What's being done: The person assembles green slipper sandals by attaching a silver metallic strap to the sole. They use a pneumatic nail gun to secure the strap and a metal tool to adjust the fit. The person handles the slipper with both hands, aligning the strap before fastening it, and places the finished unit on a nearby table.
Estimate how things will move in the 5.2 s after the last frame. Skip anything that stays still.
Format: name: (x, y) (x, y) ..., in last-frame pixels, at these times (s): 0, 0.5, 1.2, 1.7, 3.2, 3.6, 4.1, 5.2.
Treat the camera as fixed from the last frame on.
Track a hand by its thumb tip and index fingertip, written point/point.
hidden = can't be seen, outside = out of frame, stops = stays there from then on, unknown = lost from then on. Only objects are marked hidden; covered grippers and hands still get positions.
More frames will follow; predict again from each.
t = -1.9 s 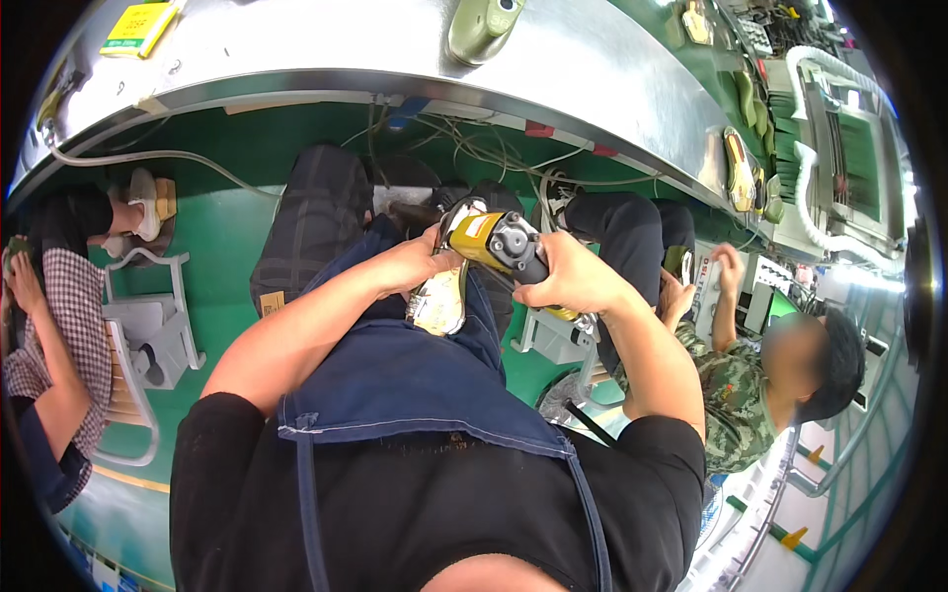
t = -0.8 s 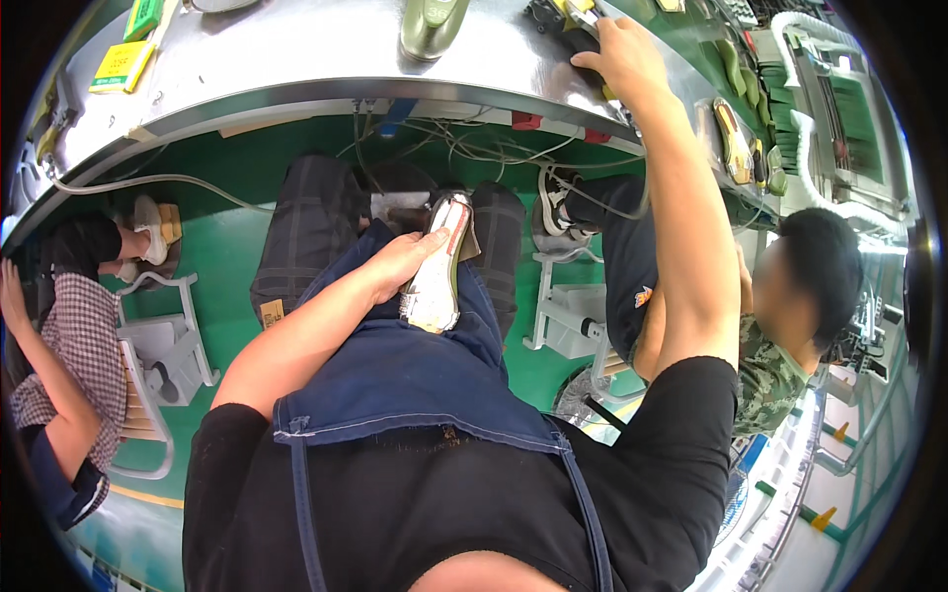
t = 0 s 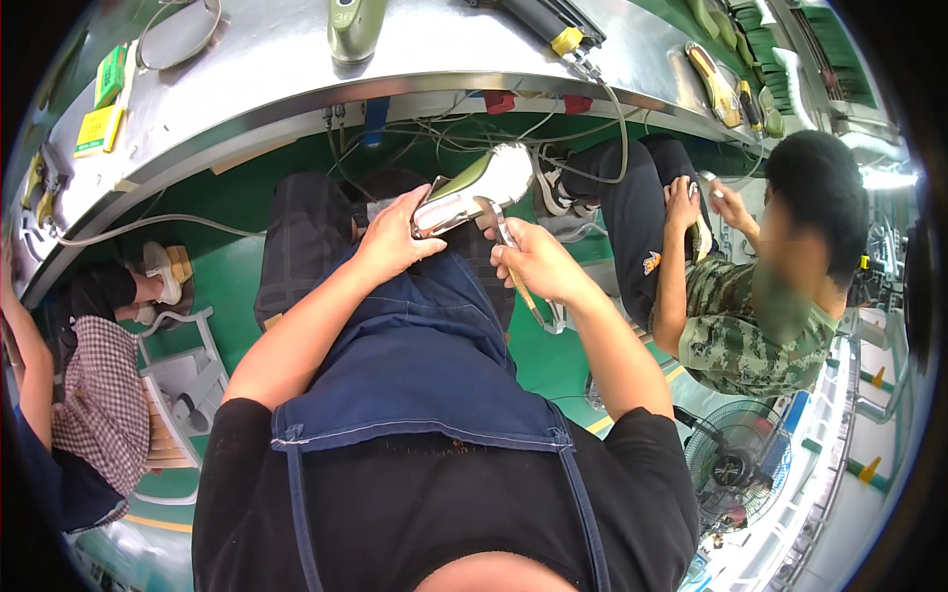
yellow and black pneumatic nail gun: (545, 18) (545, 18) (545, 18) (545, 18) (534, 75) (496, 227) (501, 233) (566, 23)
metal pliers with yellow handles: (508, 244) (483, 235) (474, 224) (473, 236) hidden hidden hidden (444, 14)
sandal on green shoe last: (471, 192) (476, 187) (480, 189) (483, 185) (472, 186) (472, 181) (470, 181) (451, 254)
left hand: (439, 250)/(425, 186) (446, 245)/(436, 180) (445, 245)/(441, 181) (443, 237)/(451, 189) (442, 236)/(456, 200) (445, 237)/(458, 203) (445, 238)/(460, 205) (447, 234)/(448, 229)
right hand: (495, 251)/(487, 237) (478, 247)/(469, 236) (472, 234)/(481, 257) (470, 231)/(471, 251) (510, 85)/(530, 77) (484, 247)/(489, 234) (481, 246)/(485, 242) (457, 26)/(458, 8)

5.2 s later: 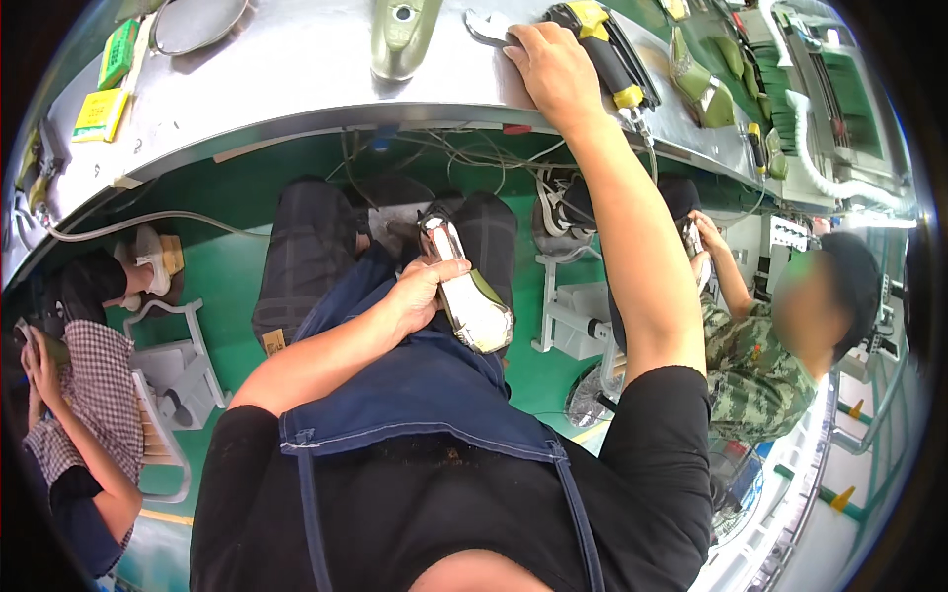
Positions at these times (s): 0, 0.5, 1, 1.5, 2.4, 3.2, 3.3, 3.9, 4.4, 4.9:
metal pliers with yellow handles: (496, 34) (546, 68) stops
sandal on green shoe last: (465, 286) (434, 263) (457, 339) (501, 362) (511, 392) (510, 366) (510, 364) (494, 339) (481, 349) (489, 394)
left hand: (464, 266)/(464, 259) (451, 293)/(430, 183) (468, 372)/(458, 254) (496, 392)/(496, 299) (474, 422)/(477, 408) (485, 398)/(477, 390) (483, 401)/(476, 384) (478, 396)/(488, 274) (479, 401)/(490, 288) (484, 375)/(517, 322)
right hand: (507, 50)/(512, 30) (494, 292)/(496, 247) (470, 422)/(484, 282) (497, 397)/(507, 305) (500, 453)/(512, 318) (500, 415)/(504, 303) (501, 413)/(504, 302) (494, 388)/(503, 285) (466, 391)/(501, 324) (449, 429)/(522, 364)

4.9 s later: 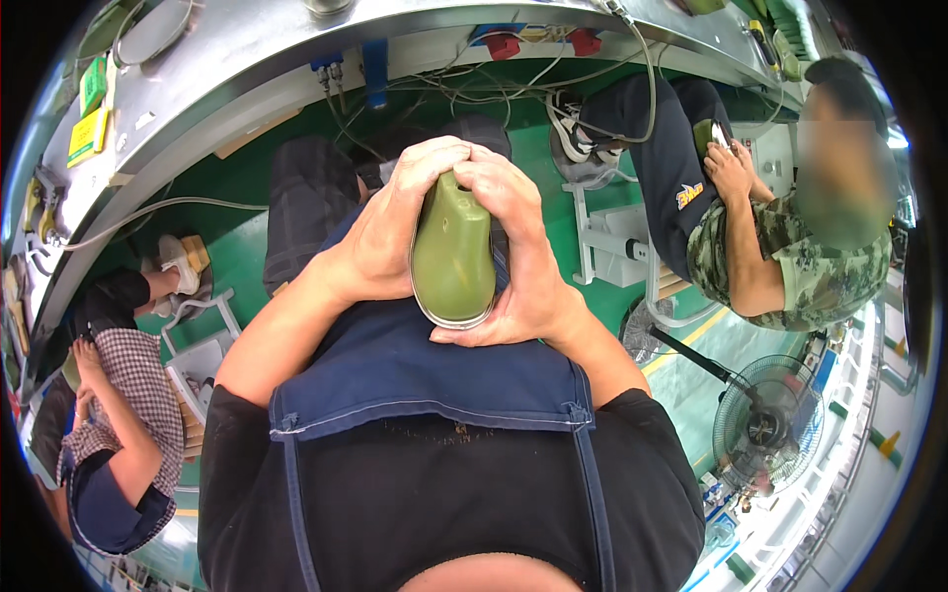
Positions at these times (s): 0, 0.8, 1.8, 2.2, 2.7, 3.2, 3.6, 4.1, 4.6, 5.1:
sandal on green shoe last: (452, 249) (293, 87) outside stops
sandal on green shoe last: (327, 6) (327, 6) (327, 6) (327, 6) outside (468, 0) (442, 192) (430, 203) stops
silver metallic strap loop: (153, 31) (153, 31) outside outside (275, 8) (487, 44) (448, 132) (433, 134) (440, 131) (442, 122)
left hand: (472, 256)/(468, 155) (285, 130)/(281, 39) outside outside outside (424, 66)/outside (459, 208)/(436, 155) (444, 184)/(448, 188) (429, 135)/(423, 125) (433, 131)/(431, 117)
right hand: (430, 319)/(469, 185) (335, 124)/(338, 48) (213, 33)/(159, 19) outside outside (532, 18)/outside (477, 148)/(476, 134) (436, 152)/(444, 160) (447, 130)/(448, 130) (453, 128)/(453, 115)

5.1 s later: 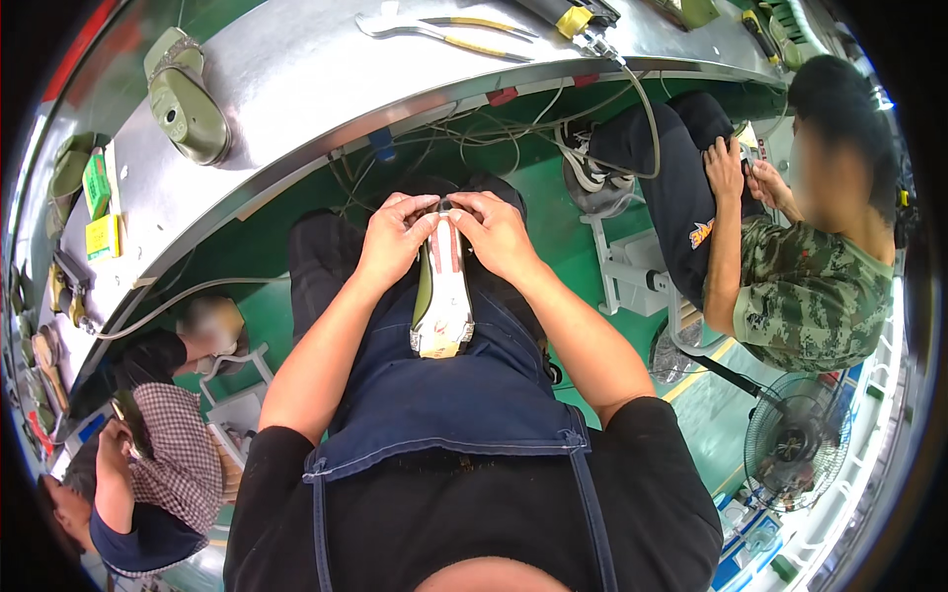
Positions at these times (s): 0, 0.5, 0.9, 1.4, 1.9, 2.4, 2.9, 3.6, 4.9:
metal pliers with yellow handles: (441, 31) (441, 31) (441, 31) (441, 31) (441, 31) (441, 31) (441, 31) (430, 92) (497, 267)
silver metallic strap loop: (444, 206) (447, 205) (447, 202) (444, 207) (439, 214) (461, 231) stops
left hand: (436, 218)/(433, 200) (434, 219)/(435, 201) (435, 215)/(434, 201) (434, 215)/(432, 203) (436, 228)/(431, 215) (452, 291)/(445, 271) (454, 289)/(449, 269) stops
right hand: (454, 214)/(454, 198) (457, 215)/(456, 198) (457, 215)/(454, 198) (451, 211)/(451, 206) (449, 222)/(452, 218) (430, 271)/(428, 276) (438, 274)/(443, 276) (446, 115)/(454, 88) (521, 295)/(520, 285)

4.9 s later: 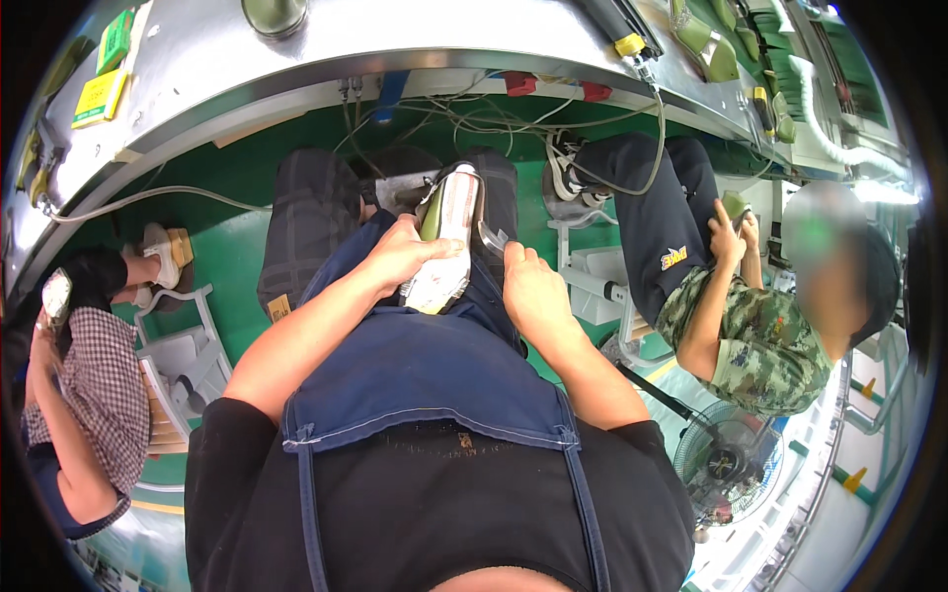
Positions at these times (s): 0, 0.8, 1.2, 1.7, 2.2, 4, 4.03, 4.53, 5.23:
metal pliers with yellow handles: (495, 241) (491, 244) (480, 244) (473, 245) (482, 201) (478, 227) stops
silver metallic strap loop: (477, 200) (475, 195) (471, 196) (466, 193) stops
left hand: (458, 246)/(453, 237) (455, 247)/(447, 226) (457, 241)/(446, 239) (468, 218)/(435, 233) (464, 223)/(435, 234) (461, 150)/(481, 170) (461, 150)/(481, 172) (460, 146)/(480, 168) (462, 142)/(480, 165)
right hand: (516, 271)/(517, 262) (513, 270)/(512, 265) (504, 272)/(506, 265) (495, 270)/(502, 255) (493, 238)/(487, 181) (505, 250)/(498, 236) (506, 250)/(498, 236) (518, 238)/(503, 227) (522, 235)/(508, 223)

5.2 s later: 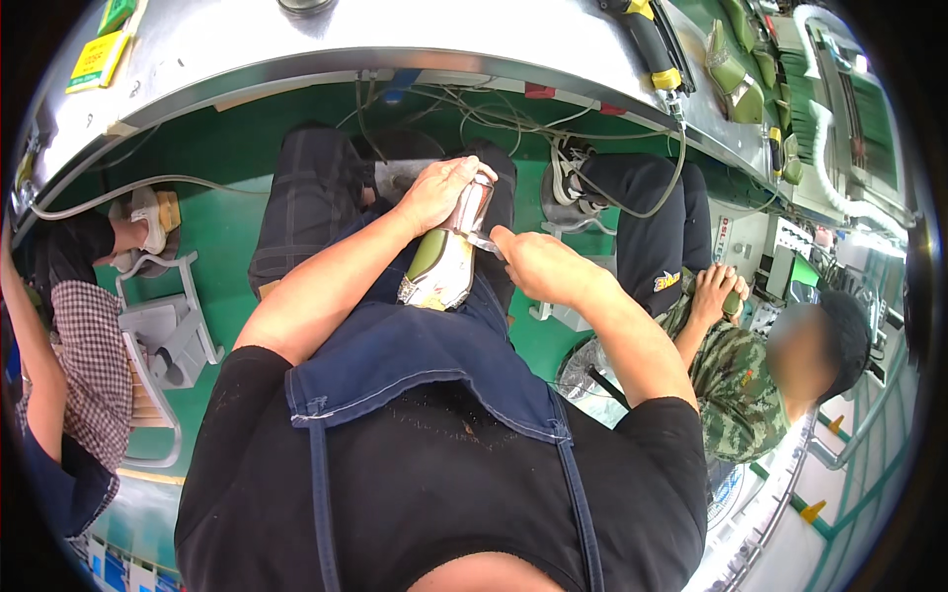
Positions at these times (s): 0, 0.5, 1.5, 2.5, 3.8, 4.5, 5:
yellow and black pneumatic nail gun: (649, 43) (649, 43) (649, 43) (635, 34) (521, 247) (518, 239) (511, 234)
metal pliers with yellow handles: (484, 243) (477, 249) (473, 249) (661, 31) hidden hidden hidden
sandal on green shoe last: (447, 244) (444, 245) (444, 246) (441, 254) (439, 268) (434, 270) (430, 274)
silver metallic strap loop: (472, 206) (471, 207) (471, 204) (466, 204) (446, 205) (441, 209) (439, 209)
left hand: (476, 159)/(490, 181) (474, 159)/(490, 182) (460, 216)/(453, 208) (450, 233)/(437, 216) (460, 251)/(434, 220) (458, 260)/(431, 220) (453, 262)/(429, 221)
right hand: (522, 262)/(511, 249) (520, 265)/(511, 254) (510, 263)/(512, 255) (642, 55)/(672, 35) (528, 305)/(535, 292) (523, 303)/(526, 279) (521, 298)/(526, 276)

